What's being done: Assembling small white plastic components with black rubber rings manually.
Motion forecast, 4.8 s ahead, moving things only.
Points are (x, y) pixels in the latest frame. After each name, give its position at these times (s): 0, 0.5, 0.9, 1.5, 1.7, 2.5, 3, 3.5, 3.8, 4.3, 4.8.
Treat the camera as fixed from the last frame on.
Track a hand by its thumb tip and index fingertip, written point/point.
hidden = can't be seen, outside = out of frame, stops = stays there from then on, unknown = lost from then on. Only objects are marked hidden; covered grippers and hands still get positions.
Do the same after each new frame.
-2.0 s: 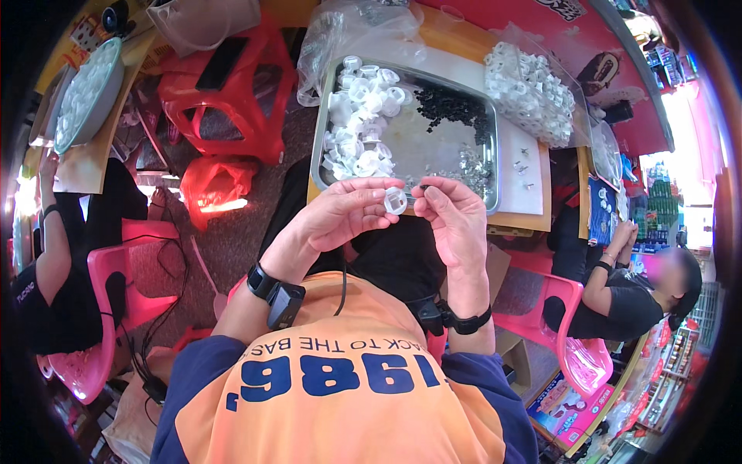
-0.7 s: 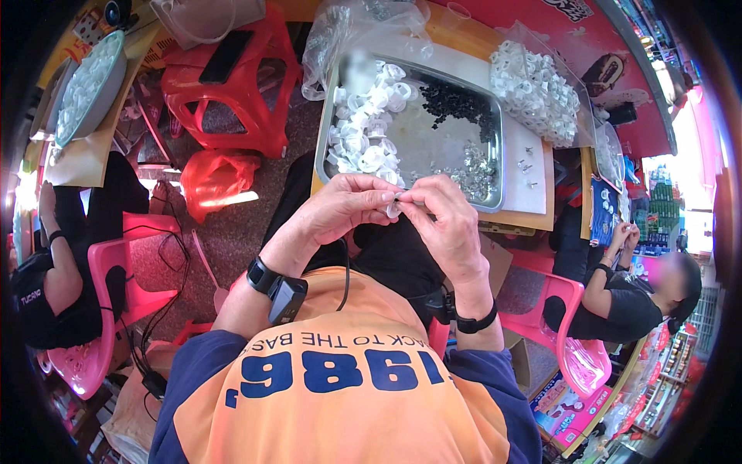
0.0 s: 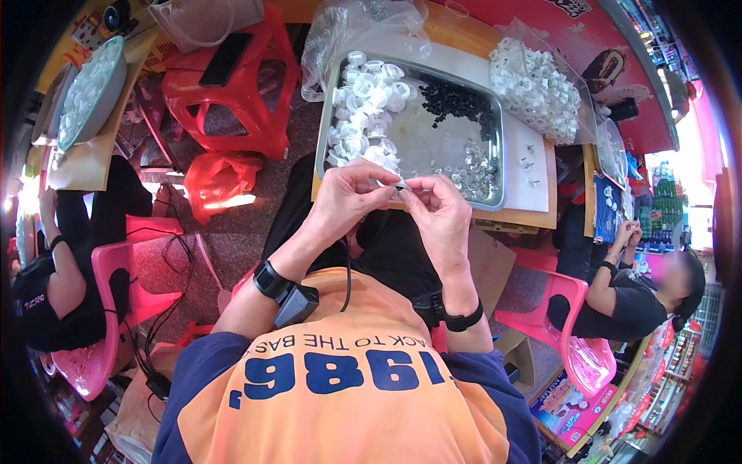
white plastic socket: (398, 190) (397, 194) (393, 189) (410, 173) (471, 143) hidden hidden hidden hidden hidden hidden
white plastic socket: hidden hidden hidden hidden hidden (415, 95) (417, 155) (369, 175) (373, 183) (379, 187) (382, 185)
left hand: (390, 189)/(394, 176) (388, 193)/(391, 183) (382, 190)/(387, 178) (389, 182)/(394, 162) (350, 169)/(351, 152) (340, 159)/(346, 154) (393, 160)/(398, 154) (357, 156)/(373, 163) (360, 163)/(375, 172) (371, 172)/(384, 173) (374, 171)/(386, 172)
right hand: (402, 193)/(409, 185) (400, 196)/(409, 194) (395, 189)/(404, 190) (420, 182)/(430, 186) (482, 140)/(483, 136) (412, 105)/(414, 83) (413, 173)/(423, 143) (458, 160)/(459, 152) (434, 163)/(434, 157) (445, 156)/(445, 158) (452, 153)/(445, 154)

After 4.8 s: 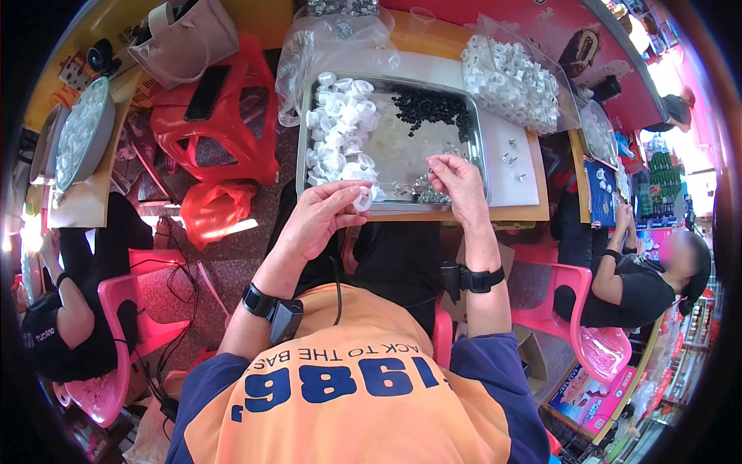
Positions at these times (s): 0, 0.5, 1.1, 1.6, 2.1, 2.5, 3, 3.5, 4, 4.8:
white plastic socket: (363, 200) (375, 196) (374, 192) (374, 193) (368, 193) (374, 198) (374, 200) (372, 197) (371, 201) (381, 204)
small metal clip: (430, 171) (417, 176) (392, 192) (378, 195) (378, 195) (377, 202) hidden hidden hidden hidden
left hand: (352, 187)/(366, 186) (362, 187)/(377, 181) (353, 180)/(373, 181) (356, 187)/(370, 180) (355, 185)/(369, 178) (357, 192)/(372, 183) (358, 191)/(369, 190) (356, 188)/(367, 187) (361, 195)/(369, 189) (369, 205)/(381, 196)
right hand: (431, 159)/(425, 161) (423, 176)/(418, 164) (397, 192)/(393, 181) (387, 200)/(388, 191) (387, 204)/(389, 195) (384, 206)/(387, 199) (382, 206)/(384, 199) (379, 212)/(383, 205) (375, 217)/(378, 211) (382, 215)/(382, 202)

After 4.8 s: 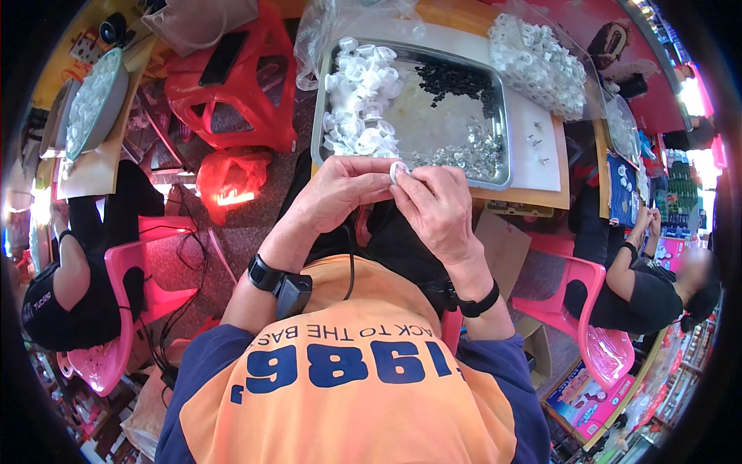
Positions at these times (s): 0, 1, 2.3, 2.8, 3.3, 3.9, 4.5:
white plastic socket: (399, 173) (379, 166) (389, 168) (387, 171) (384, 179) (383, 183) (394, 173)
small black piece: hidden (436, 108) (421, 153) (401, 163) (384, 171) (384, 174) (394, 168)
left hand: (386, 172)/(400, 165) (362, 154)/(381, 152) (367, 155)/(385, 151) (367, 154)/(383, 157) (370, 157)/(384, 162) (372, 164)/(383, 171) (382, 173)/(382, 165)
right hand: (400, 185)/(400, 170) (440, 106)/(440, 102) (429, 152)/(420, 144) (406, 167)/(408, 155) (394, 178)/(396, 164) (391, 178)/(395, 168) (398, 172)/(401, 164)

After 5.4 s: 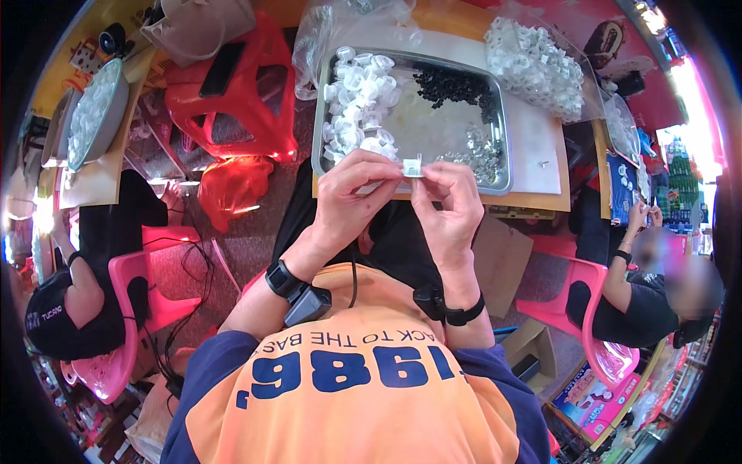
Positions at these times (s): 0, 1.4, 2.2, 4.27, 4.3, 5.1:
white plastic socket: hidden hidden (391, 96) (401, 169) (401, 170) (402, 177)
small metal clip: hidden hidden hidden (450, 158) (447, 158) (420, 179)
left hand: (391, 180)/(395, 171) (353, 153)/(359, 151) (346, 153)/(351, 153) (386, 155)/(403, 151) (385, 156)/(402, 151) (384, 168)/(402, 157)
right hand: (413, 180)/(425, 170) (459, 89)/(461, 72) (392, 106)/(394, 86) (462, 149)/(460, 146) (460, 150)/(459, 147) (432, 181)/(425, 167)

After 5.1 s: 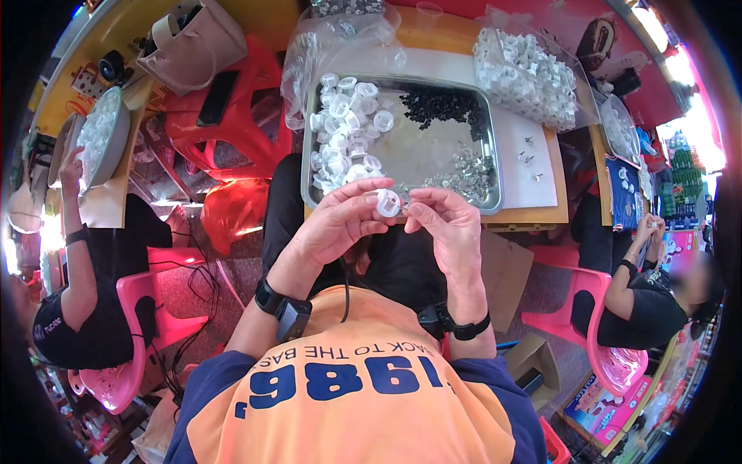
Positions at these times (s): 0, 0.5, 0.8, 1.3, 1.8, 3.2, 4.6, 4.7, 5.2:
white plastic socket: (388, 203) (392, 215) (388, 213) (389, 223) (386, 207) (384, 207) (360, 224) (360, 230) (364, 252)
small black piece: hidden hidden hidden hidden hidden hidden (438, 135) (436, 143) (422, 208)
left hand: (370, 195)/(388, 182) (378, 201)/(391, 196) (376, 201)/(385, 199) (376, 205)/(384, 211) (369, 201)/(386, 188) (367, 202)/(383, 192) (339, 213)/(362, 206) (338, 218)/(361, 212) (343, 241)/(365, 237)
right hand: (415, 207)/(410, 193) (404, 214)/(401, 204) (399, 211)/(401, 201) (400, 216)/(399, 211) (399, 216)/(402, 208) (387, 228)/(388, 204) (442, 134)/(437, 137) (445, 141)/(439, 142) (432, 218)/(429, 203)

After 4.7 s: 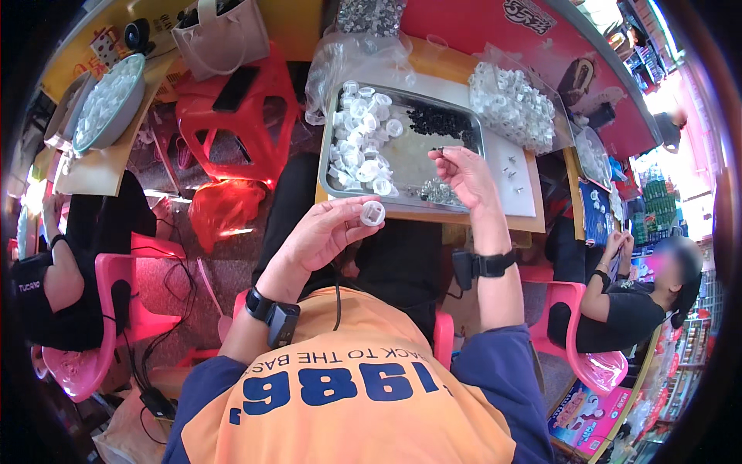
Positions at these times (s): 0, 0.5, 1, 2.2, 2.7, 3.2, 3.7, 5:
white plastic socket: (372, 213) (375, 234) (378, 234) (370, 234) (371, 238) (366, 237) (372, 238) (381, 228)
small black piece: (437, 150) (430, 196) (402, 211) (382, 231) (377, 235) (373, 231) (373, 231) hidden
left hand: (354, 200)/(373, 199) (358, 220)/(376, 220) (358, 223)/(377, 222) (356, 220)/(370, 225) (363, 218)/(368, 228) (360, 219)/(361, 229) (360, 222)/(366, 230) (373, 227)/(368, 221)
right hand: (445, 149)/(440, 149) (438, 205)/(435, 192) (410, 217)/(404, 205) (386, 235)/(387, 227) (383, 241)/(386, 234) (380, 236)/(383, 234) (378, 235)/(383, 231) (384, 226)/(390, 223)

